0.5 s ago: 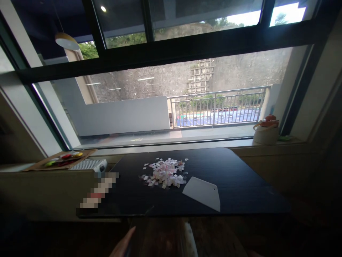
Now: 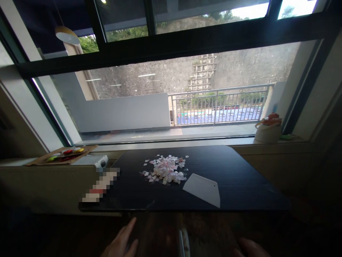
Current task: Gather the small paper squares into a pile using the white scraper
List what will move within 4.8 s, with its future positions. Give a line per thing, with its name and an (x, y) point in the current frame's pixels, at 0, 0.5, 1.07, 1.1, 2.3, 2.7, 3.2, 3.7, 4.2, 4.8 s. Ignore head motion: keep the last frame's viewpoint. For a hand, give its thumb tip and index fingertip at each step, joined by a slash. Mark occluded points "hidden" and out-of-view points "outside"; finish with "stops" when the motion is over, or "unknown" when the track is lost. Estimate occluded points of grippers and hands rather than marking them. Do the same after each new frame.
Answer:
white plastic scraper: (204, 189) (204, 189) (206, 188) (206, 188) (201, 172) (200, 175) (196, 179) (192, 179) (197, 183) (197, 188)

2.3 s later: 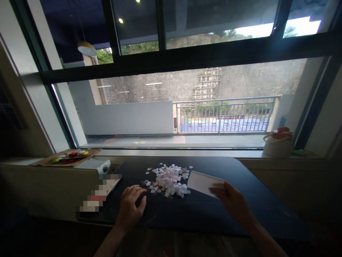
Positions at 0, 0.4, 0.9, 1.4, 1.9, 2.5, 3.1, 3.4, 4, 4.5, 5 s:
white plastic scraper: (206, 184) (204, 187) (200, 192) (196, 192) (201, 197) (200, 203) (197, 191) (198, 195) stops
right hand: (214, 188)/(211, 185) (213, 190)/(211, 188) (210, 194)/(210, 194) (208, 194)/(208, 195) (213, 196)/(212, 197) (214, 199)/(213, 200) (208, 194)/(206, 193) (211, 196)/(210, 197) (207, 195)/(205, 195) (206, 195)/(204, 194) (209, 196)/(207, 196)

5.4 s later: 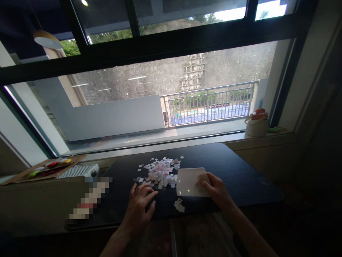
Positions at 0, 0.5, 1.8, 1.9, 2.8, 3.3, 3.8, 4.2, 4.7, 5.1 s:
white plastic scraper: (192, 182) (189, 186) (195, 191) (195, 188) (175, 182) (171, 186) (172, 189) (170, 193) (168, 195) (176, 191)
left hand: (152, 200)/(158, 193) (158, 200)/(162, 189) (157, 198)/(160, 188) (157, 199)/(160, 188) (142, 187)/(147, 184) (142, 186)/(146, 184) (141, 185)/(146, 183) (138, 184)/(146, 185) stops
right hand: (201, 181)/(199, 181) (198, 185)/(197, 185) (201, 185)/(200, 185) (201, 182)/(200, 182) (182, 182)/(182, 183) (177, 184)/(178, 186) (179, 187)/(181, 190) (175, 190)/(178, 191) (173, 191)/(177, 193) (181, 186)/(182, 187)

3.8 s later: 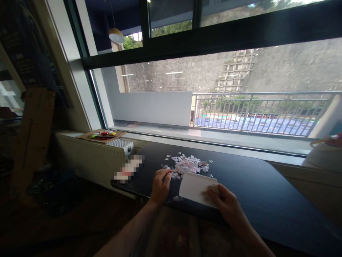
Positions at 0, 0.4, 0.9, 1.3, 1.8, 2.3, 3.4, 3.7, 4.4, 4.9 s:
white plastic scraper: (198, 189) (195, 192) (193, 192) (201, 192) (201, 193) (199, 197) (191, 192) (195, 203) (208, 185) (217, 188)
right hand: (207, 190)/(207, 193) (202, 191)/(204, 193) (200, 192)/(202, 194) (209, 190)/(208, 191) (210, 194)/(208, 194) (208, 195)/(205, 194) (199, 192)/(199, 194) (203, 205)/(204, 209) (215, 188)/(215, 189) (227, 189)/(226, 191)

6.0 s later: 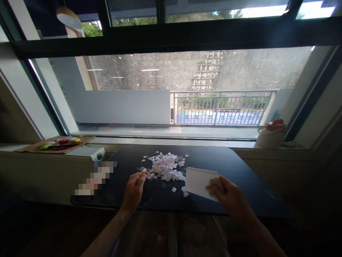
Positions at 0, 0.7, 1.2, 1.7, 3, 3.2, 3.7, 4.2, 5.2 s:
white plastic scraper: (202, 183) (211, 182) (209, 193) (209, 194) (202, 188) (203, 193) (192, 178) (185, 188) (188, 181)
left hand: (145, 174)/(149, 177) (146, 174)/(148, 176) (145, 175)/(148, 175) (145, 175)/(148, 176) (147, 176)/(147, 169) (148, 176)/(147, 169) (151, 183)/(152, 181) (140, 203)/(143, 191) (140, 203)/(142, 190)
right hand: (213, 183)/(212, 187) (218, 183)/(218, 183) (217, 192)/(216, 191) (216, 192)/(215, 192) (208, 187)/(208, 186) (211, 191)/(209, 189) (198, 182)/(197, 182) (196, 192)/(192, 188) (195, 184)/(195, 185)

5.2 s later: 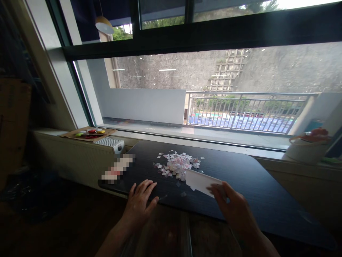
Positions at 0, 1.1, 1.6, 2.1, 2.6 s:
white plastic scraper: (204, 184) (193, 190) (194, 196) (194, 197) (213, 187)
right hand: (212, 188)/(211, 189) (201, 190)/(201, 193) (203, 195)/(202, 197) (203, 197)/(202, 199) (223, 189)/(222, 190)

